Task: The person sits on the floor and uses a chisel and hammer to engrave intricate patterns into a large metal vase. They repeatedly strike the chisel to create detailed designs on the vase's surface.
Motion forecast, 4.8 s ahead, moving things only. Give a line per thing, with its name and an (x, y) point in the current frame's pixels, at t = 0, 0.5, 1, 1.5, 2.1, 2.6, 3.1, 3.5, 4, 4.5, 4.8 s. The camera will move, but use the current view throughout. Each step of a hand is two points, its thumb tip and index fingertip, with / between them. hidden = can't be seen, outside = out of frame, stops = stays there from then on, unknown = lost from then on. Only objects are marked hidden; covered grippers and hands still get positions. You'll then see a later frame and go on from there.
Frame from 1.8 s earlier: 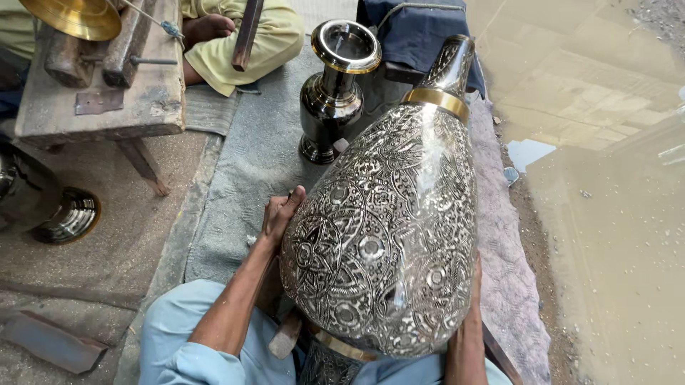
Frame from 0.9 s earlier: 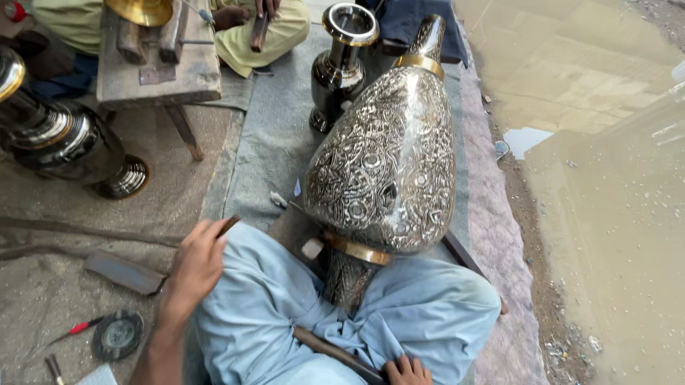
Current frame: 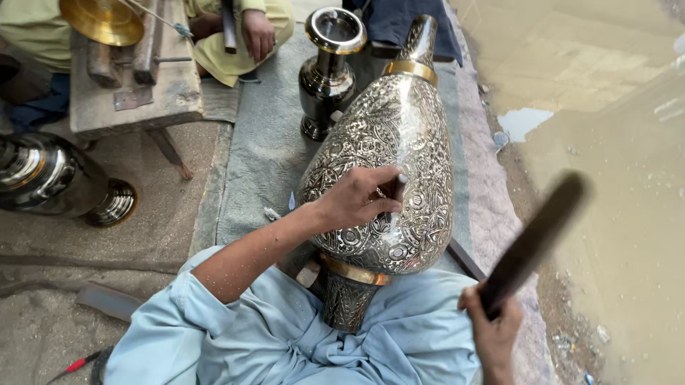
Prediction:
small metal chisel: (398, 188) (418, 221) (424, 221) (417, 215) (413, 213) (413, 209) (413, 207) stops
wooden striking stick (hammer): (528, 248) (607, 295) (457, 226) (515, 257) (508, 246) (457, 217) (599, 190) (473, 204) (591, 193) (540, 180) (535, 166)
left hand: (401, 208)/(403, 187) (412, 236)/(430, 215) (412, 241)/(430, 218) (410, 236)/(424, 213) (411, 231)/(424, 207) (412, 229)/(415, 208) (407, 224)/(415, 203) stops
right hand: (466, 289)/(472, 291) (526, 280)/(537, 285) (498, 276)/(506, 262) (496, 272)/(504, 261) (499, 274)/(501, 256) (501, 263)/(504, 250) (518, 244)/(521, 232) (497, 249)/(504, 236) (501, 233)/(506, 229) (487, 230)/(496, 221) (490, 238)/(493, 226)

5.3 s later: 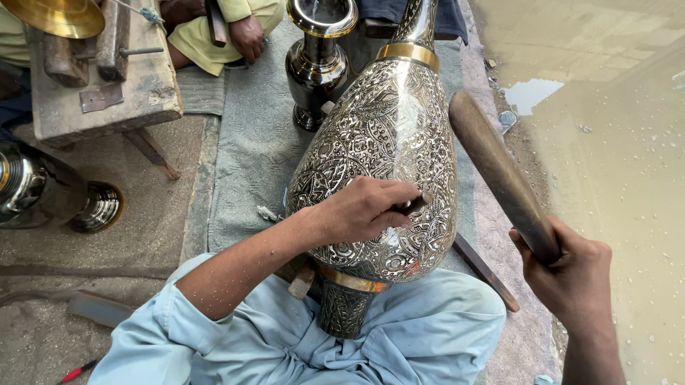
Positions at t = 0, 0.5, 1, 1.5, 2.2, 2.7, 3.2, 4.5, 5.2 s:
wooden striking stick (hammer): (505, 180) (535, 186) (568, 157) (571, 168) (554, 139) (523, 226) (619, 211) (463, 200) (482, 189)
left hand: (411, 224)/(419, 201) (413, 226)/(417, 204) (410, 223)/(409, 202) (411, 217)/(415, 197) (409, 221)/(412, 198) (374, 363)/(393, 357) (379, 311)/(406, 287) (416, 222)/(416, 198) (414, 219)/(411, 199)
right hand: (519, 238)/(525, 228) (503, 235)/(508, 221) (510, 245)/(506, 226) (508, 228)/(515, 218) (515, 241)/(513, 223) (491, 278)/(495, 273) (527, 264)/(532, 262) (514, 235)/(516, 218) (530, 242)/(530, 221)

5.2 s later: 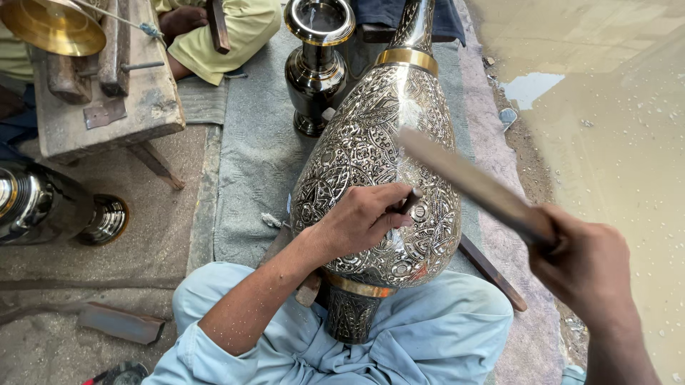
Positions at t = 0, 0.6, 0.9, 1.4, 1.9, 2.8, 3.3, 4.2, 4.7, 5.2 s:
wooden striking stick (hammer): (482, 190) (566, 127) (446, 185) (549, 136) (508, 189) (598, 169) (475, 186) (502, 172) (530, 132) (458, 174)
left hand: (414, 222)/(411, 202) (412, 217)/(408, 199) (412, 216)/(407, 195) (413, 215)/(415, 193) (409, 212)/(402, 199) (408, 211)/(408, 194) (410, 215)/(402, 200) stops
right hand: (531, 243)/(530, 221) (507, 219)/(513, 206) (509, 220)/(507, 199) (522, 208)/(542, 198) (506, 216)/(504, 200) (507, 194)/(511, 190) (490, 214)/(491, 200) (485, 211)/(492, 202) (525, 209)/(532, 191) (488, 209)/(498, 200)

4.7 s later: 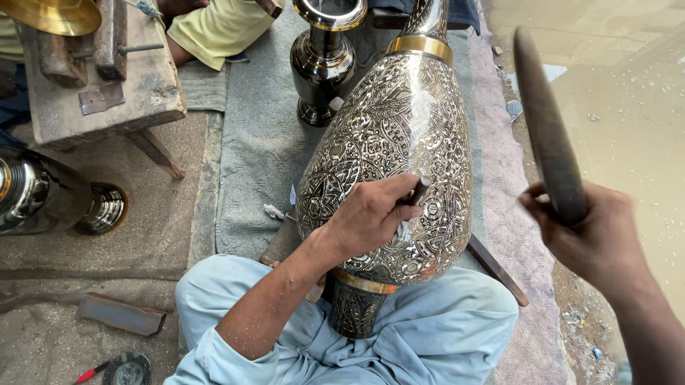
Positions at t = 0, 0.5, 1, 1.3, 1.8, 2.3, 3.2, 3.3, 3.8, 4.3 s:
small metal chisel: (418, 190) (418, 189) (415, 192) (416, 194) (412, 190) (410, 194) (404, 190) stops
wooden striking stick (hammer): (549, 128) (471, 171) (518, 171) (521, 141) (522, 167) (468, 164) (500, 167) (465, 153) (539, 150) (465, 141)
right hand: (539, 209)/(548, 191) (501, 208)/(511, 198) (532, 222)/(524, 210) (563, 212)/(568, 187) (518, 207)/(512, 193) (507, 211)/(506, 194) (526, 197)/(522, 188) (497, 200)/(487, 190) (539, 209)/(532, 199) (518, 197)/(518, 185)

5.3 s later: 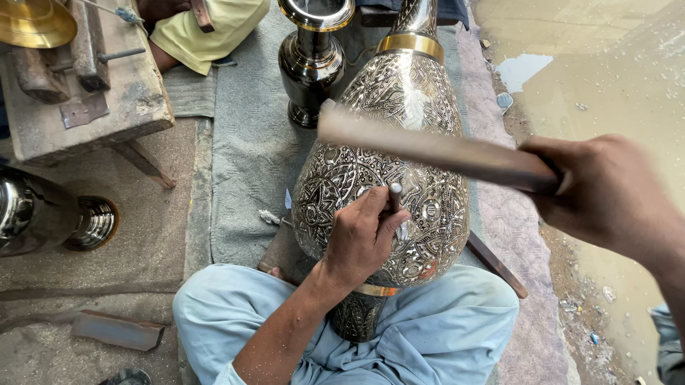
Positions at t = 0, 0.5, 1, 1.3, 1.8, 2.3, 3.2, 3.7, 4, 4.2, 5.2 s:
small metal chisel: (395, 198) (394, 202) (388, 201) (388, 204) (387, 204) (382, 212) (377, 210) (376, 214) (373, 219) (370, 230) (372, 217)
wooden striking stick (hammer): (444, 150) (583, 92) (437, 164) (555, 86) (591, 94) (433, 192) (460, 118) (443, 129) (436, 194) (424, 205) (413, 160)
left hand: (407, 211)/(393, 202) (407, 214)/(391, 209) (402, 212)/(387, 207) (402, 213)/(389, 207) (398, 211)/(385, 205) (398, 213)/(385, 209) (397, 218)/(383, 213) (395, 219)/(381, 212) stops
right hand: (505, 195)/(495, 184) (522, 186)/(509, 171) (530, 195)/(518, 177) (526, 196)/(508, 165) (503, 198)/(502, 184) (513, 184)/(505, 184) (523, 208)/(503, 186) (514, 220)/(493, 181) (506, 192)/(498, 181) (496, 188)/(507, 188) (513, 215)/(492, 195)

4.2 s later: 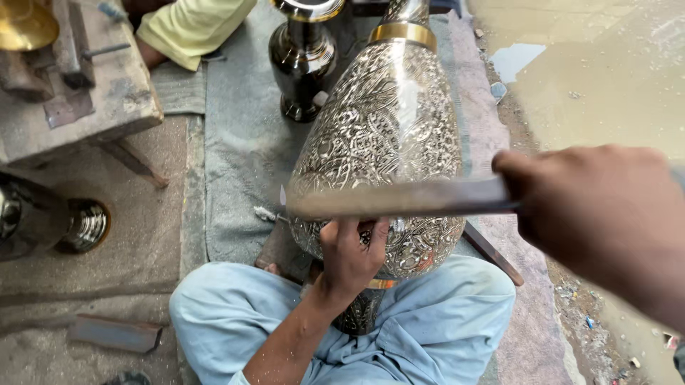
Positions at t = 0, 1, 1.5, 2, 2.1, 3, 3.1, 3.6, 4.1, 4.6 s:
wooden striking stick (hammer): (417, 199) (404, 155) (425, 203) (415, 180) (425, 151) (371, 211) (421, 207) (362, 211) (361, 208) (441, 203)
left hand: (385, 217)/(372, 207) (387, 216)/(372, 209) (385, 216)/(370, 211) (384, 218)/(372, 215) (384, 218)/(370, 214) (375, 222)/(370, 215) (381, 222)/(368, 213) (376, 219)/(366, 209) (377, 227)/(375, 221) (379, 225)/(368, 222)
right hand: (488, 178)/(498, 179) (506, 205)/(484, 185) (514, 199)/(499, 184) (501, 183)/(483, 168) (512, 190)/(499, 181) (494, 208)/(470, 181) (493, 206)/(487, 186) (481, 201)/(460, 181) (498, 210)/(481, 193) (535, 222)/(527, 202)

